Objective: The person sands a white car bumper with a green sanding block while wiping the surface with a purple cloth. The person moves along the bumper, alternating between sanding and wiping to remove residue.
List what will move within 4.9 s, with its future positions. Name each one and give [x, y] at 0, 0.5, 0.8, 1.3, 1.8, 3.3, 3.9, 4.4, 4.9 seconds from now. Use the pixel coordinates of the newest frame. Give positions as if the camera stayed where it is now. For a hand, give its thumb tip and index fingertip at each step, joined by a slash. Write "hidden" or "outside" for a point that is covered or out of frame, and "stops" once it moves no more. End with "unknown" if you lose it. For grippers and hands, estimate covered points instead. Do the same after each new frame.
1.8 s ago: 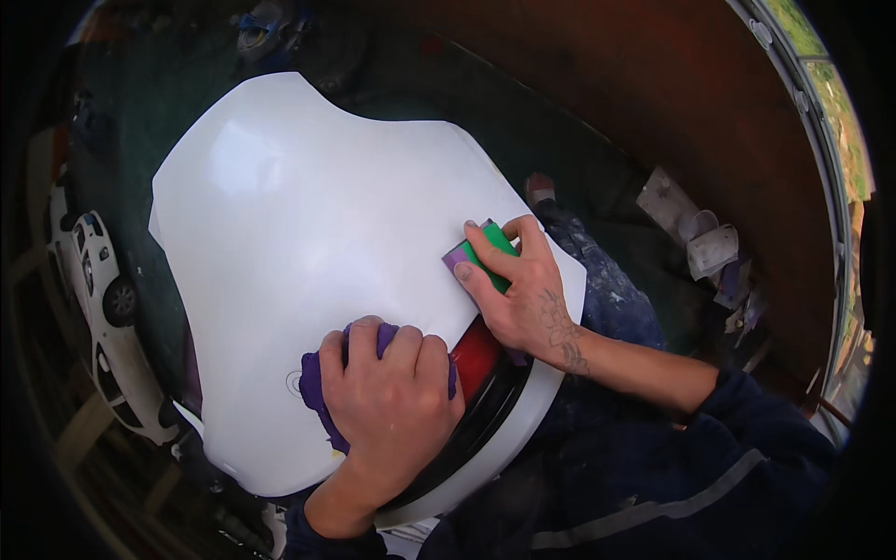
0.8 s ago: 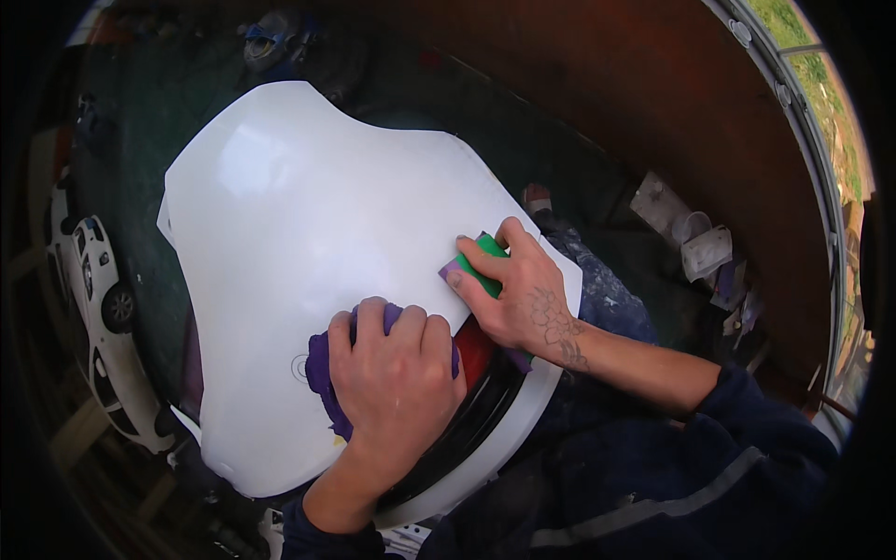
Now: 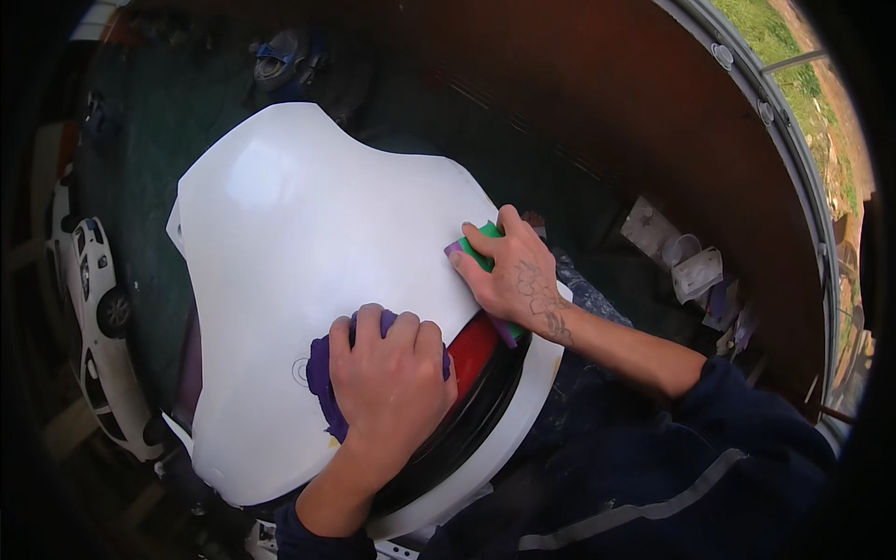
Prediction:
green sanding block with purple sandpaper: [480, 253] [449, 241] [325, 249] [265, 271] [239, 277] [205, 310] [210, 290] stops
purple cloth: [343, 364] [355, 340] [364, 369] [287, 411] [313, 407] [291, 405] stops
left hand: [427, 351]/[419, 349] [443, 321]/[432, 311] [431, 326]/[411, 318] [319, 372]/[263, 403] [345, 374]/[278, 404] [325, 366]/[259, 398] [331, 367]/[262, 400] [328, 368]/[262, 397] [326, 372]/[264, 400]
right hand: [450, 264]/[463, 237] [445, 280]/[422, 245] [349, 284]/[304, 272] [288, 295]/[261, 299] [256, 290]/[222, 299] [207, 322]/[188, 322] [216, 308]/[198, 311] [212, 304]/[193, 304] [222, 302]/[199, 306]

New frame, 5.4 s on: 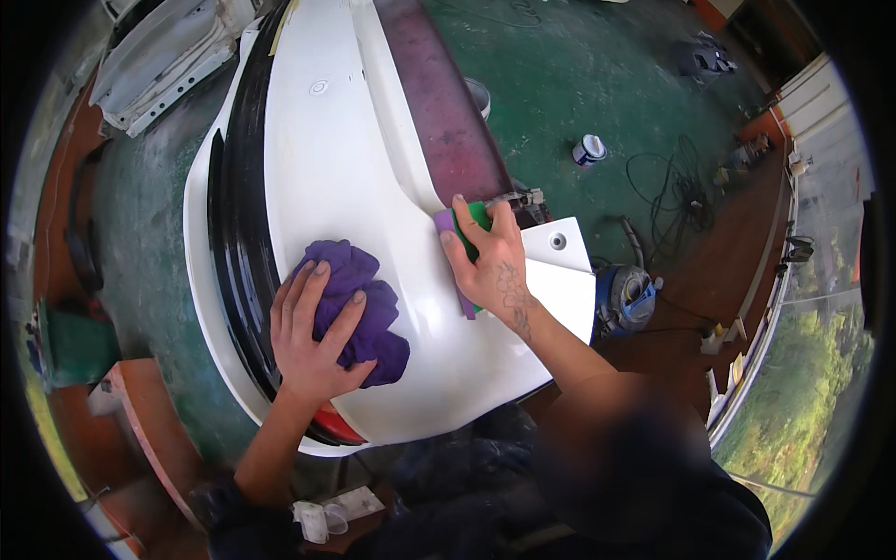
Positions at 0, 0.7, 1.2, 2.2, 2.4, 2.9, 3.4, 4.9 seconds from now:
green sanding block with purple sandpaper: [468, 241] [467, 206] [440, 363] [477, 224] [485, 265] [511, 273] [463, 214] [436, 284]
purple cloth: [353, 308] [347, 308] [325, 301] [337, 295] [327, 300] [333, 296] [340, 293] [345, 299]
left hand: [364, 346]/[365, 299] [353, 338]/[350, 290] [335, 334]/[322, 287] [349, 336]/[341, 285] [346, 339]/[337, 288] [343, 338]/[336, 286] [355, 331]/[346, 280] [384, 356]/[380, 317]
right hand: [451, 244]/[461, 209] [455, 211]/[465, 182] [419, 387]/[404, 347] [465, 222]/[474, 192] [468, 254]/[478, 221] [468, 225]/[470, 223] [452, 213]/[461, 181] [426, 310]/[413, 270]

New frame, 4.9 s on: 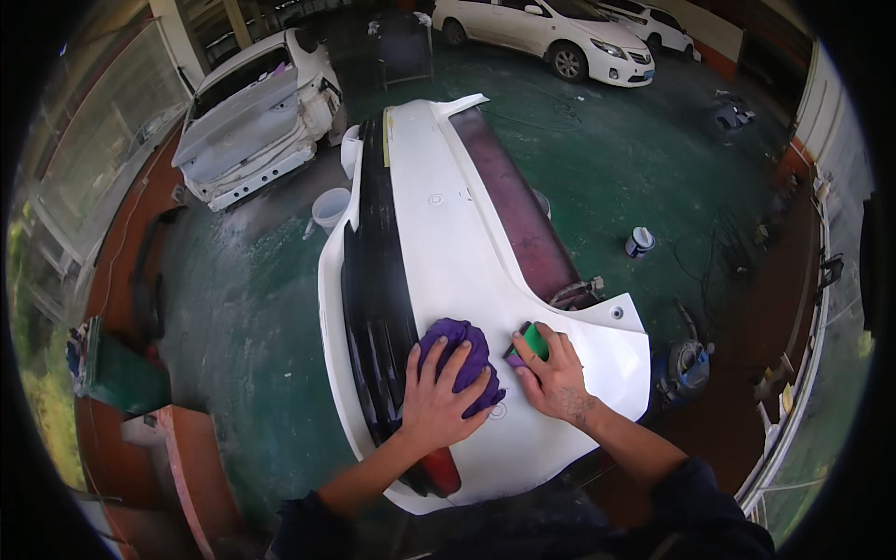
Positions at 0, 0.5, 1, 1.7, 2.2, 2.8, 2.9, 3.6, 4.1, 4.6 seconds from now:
green sanding block with purple sandpaper: [529, 347] [473, 218] [462, 196] [451, 178] [446, 198] [447, 211] [449, 208] [472, 207] [479, 258] [545, 427]
purple cloth: [458, 360] [449, 392] [436, 409] [443, 415] [432, 421] [435, 419] [437, 418] [444, 408] [441, 388] [462, 376]
left hand: [485, 406]/[486, 373] [487, 432]/[478, 403] [481, 447]/[466, 422] [490, 453]/[475, 428] [480, 458]/[465, 433] [483, 453]/[466, 427] [485, 454]/[467, 429] [488, 444]/[475, 417] [476, 427]/[466, 396] [467, 423]/[495, 370]
right hand: [520, 368]/[513, 336] [461, 223]/[455, 204] [452, 188]/[448, 175] [441, 162]/[435, 152] [437, 198]/[428, 178] [439, 205]/[429, 190] [440, 208]/[429, 194] [462, 211]/[455, 199] [469, 270]/[466, 245] [522, 437]/[540, 411]

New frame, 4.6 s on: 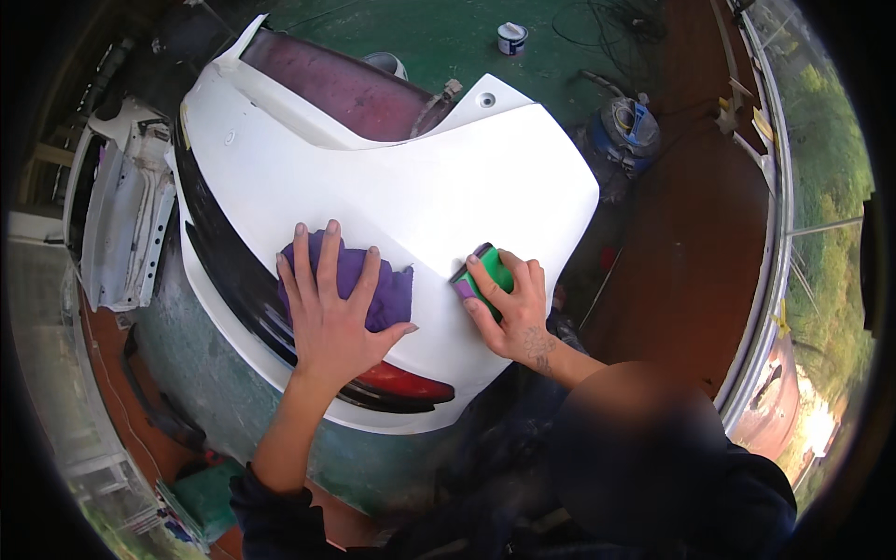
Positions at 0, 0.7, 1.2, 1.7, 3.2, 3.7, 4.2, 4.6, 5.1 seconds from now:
green sanding block with purple sandpaper: [486, 277] [518, 313] [513, 330] [489, 366] [500, 332] [501, 320] [507, 327] [504, 336] [492, 360]
purple cloth: [350, 284] [357, 285] [405, 292] [481, 337] [496, 330] stops
left hand: [398, 325]/[376, 255] [373, 312]/[365, 312] [392, 321]/[429, 309] [469, 365]/[475, 358] [489, 373]/[484, 353] [491, 374]/[489, 353] [496, 379]/[484, 351] [494, 381]/[481, 350] [477, 372]/[488, 352]
right hand: [469, 302]/[466, 263] [521, 304]/[535, 287] [510, 327]/[529, 311] [489, 358]/[505, 348] [509, 322]/[510, 314] [515, 305]/[515, 297] [512, 317]/[514, 308] [499, 333]/[511, 318] [477, 362]/[501, 343]

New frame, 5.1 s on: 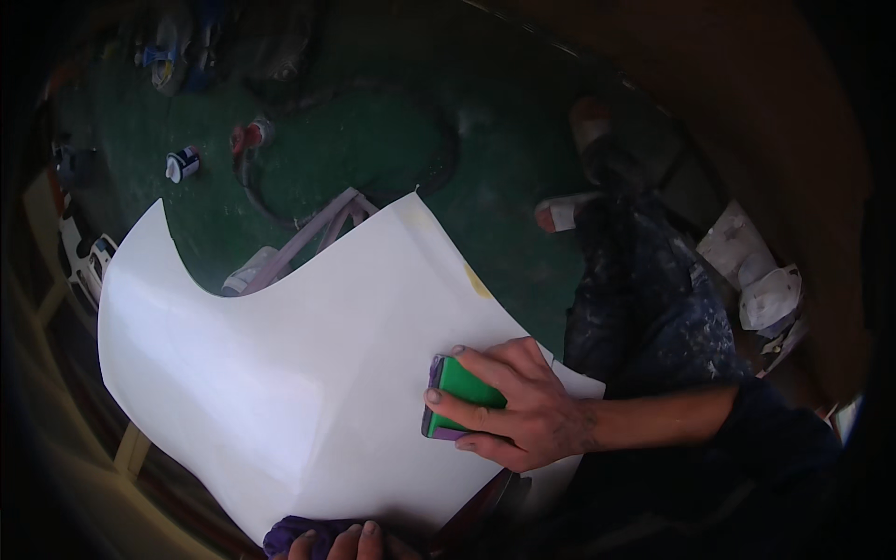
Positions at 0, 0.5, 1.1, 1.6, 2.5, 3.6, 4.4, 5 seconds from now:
green sanding block with purple sandpaper: [465, 393] [432, 399] [419, 260] [370, 367] [350, 379] [220, 414] [191, 344] [116, 254]
purple cloth: [308, 535] [312, 537] [303, 534] [318, 543] [317, 547] [253, 507] [258, 507] [251, 505]
left hand: [391, 555]/[359, 533] [388, 551]/[359, 532] [386, 551]/[355, 528] outside/[371, 545] [407, 551]/[398, 543] [271, 508]/[230, 485] [275, 514]/[237, 490] [263, 505]/[228, 483]
right hand: [454, 430]/[422, 386] [423, 437]/[397, 389] [415, 298]/[401, 250] [360, 423]/[342, 364] [352, 414]/[333, 361] [241, 460]/[203, 433] [205, 384]/[176, 349] [114, 278]/[119, 249]

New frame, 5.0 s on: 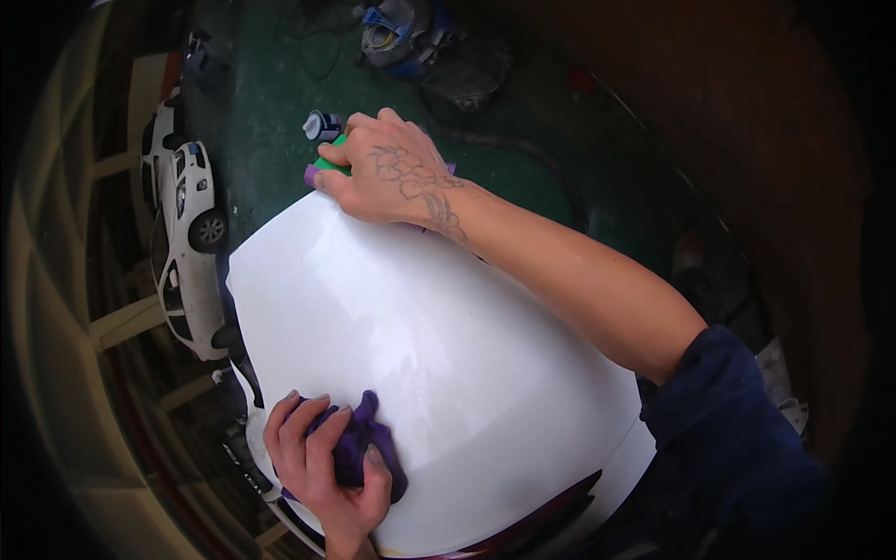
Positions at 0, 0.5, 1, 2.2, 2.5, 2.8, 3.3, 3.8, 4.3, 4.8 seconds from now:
green sanding block with purple sandpaper: [336, 162] [348, 162] [412, 185] [620, 388] [610, 352] [603, 325] [692, 343] [631, 346] [619, 326] [626, 357]
purple cloth: [357, 448] [363, 451] [354, 446] [410, 466] [413, 469] [391, 472] [414, 438] [697, 494] [671, 453] hidden
left hand: [372, 453]/[341, 419] [379, 457]/[350, 421] [367, 453]/[335, 418] [459, 494]/[445, 464] [457, 490]/[445, 458] [456, 495]/[445, 460] [548, 456]/[526, 435] [702, 507]/[700, 468] [659, 453]/[659, 423] [645, 463]/[646, 443]
right hand: [327, 180]/[334, 160] [336, 186]/[343, 155] [397, 185]/[409, 166] [613, 371]/[620, 345] [603, 325]/[611, 307] [595, 289]/[606, 282] [682, 293]/[670, 276] [628, 338]/[615, 310] [617, 329]/[609, 296] [621, 366]/[615, 332]

